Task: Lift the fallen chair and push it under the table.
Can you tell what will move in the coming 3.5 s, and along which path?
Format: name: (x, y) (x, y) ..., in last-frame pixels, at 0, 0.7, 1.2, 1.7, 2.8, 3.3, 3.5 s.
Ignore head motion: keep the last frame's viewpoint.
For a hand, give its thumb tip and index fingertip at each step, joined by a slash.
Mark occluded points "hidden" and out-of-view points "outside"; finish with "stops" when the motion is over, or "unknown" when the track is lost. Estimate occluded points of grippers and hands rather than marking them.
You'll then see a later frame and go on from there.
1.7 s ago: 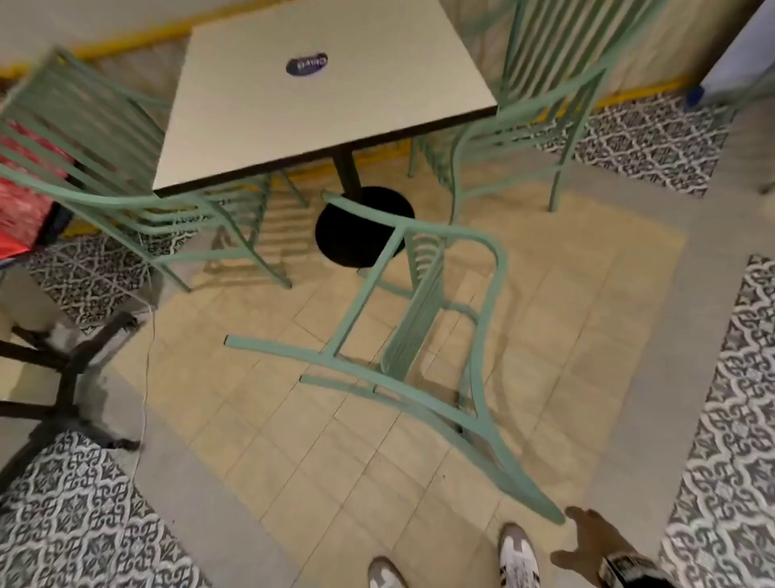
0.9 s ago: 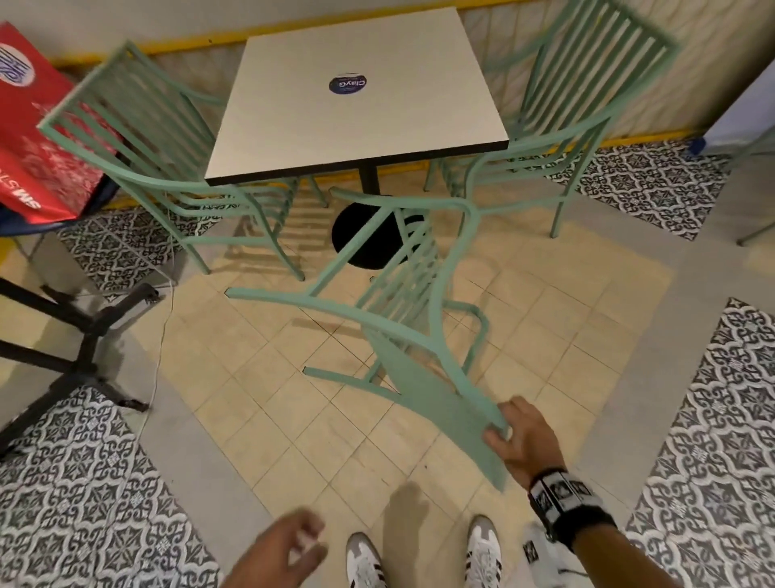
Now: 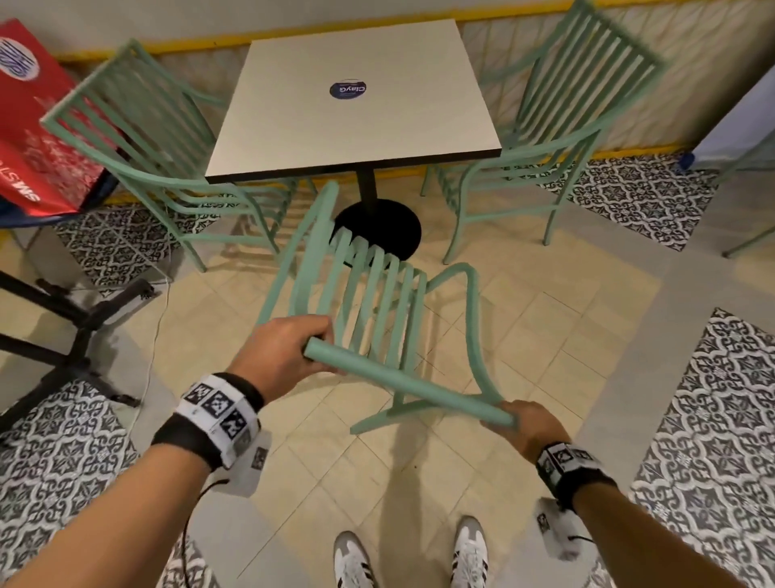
green slatted armchair: (369, 333) (373, 357) (364, 370) hidden hidden hidden hidden
left hand: (346, 370)/(322, 353) (260, 424)/(243, 417) (249, 444)/(241, 428) unknown
right hand: (482, 425)/(490, 418) (473, 413)/(480, 398) (458, 440)/(460, 420) unknown

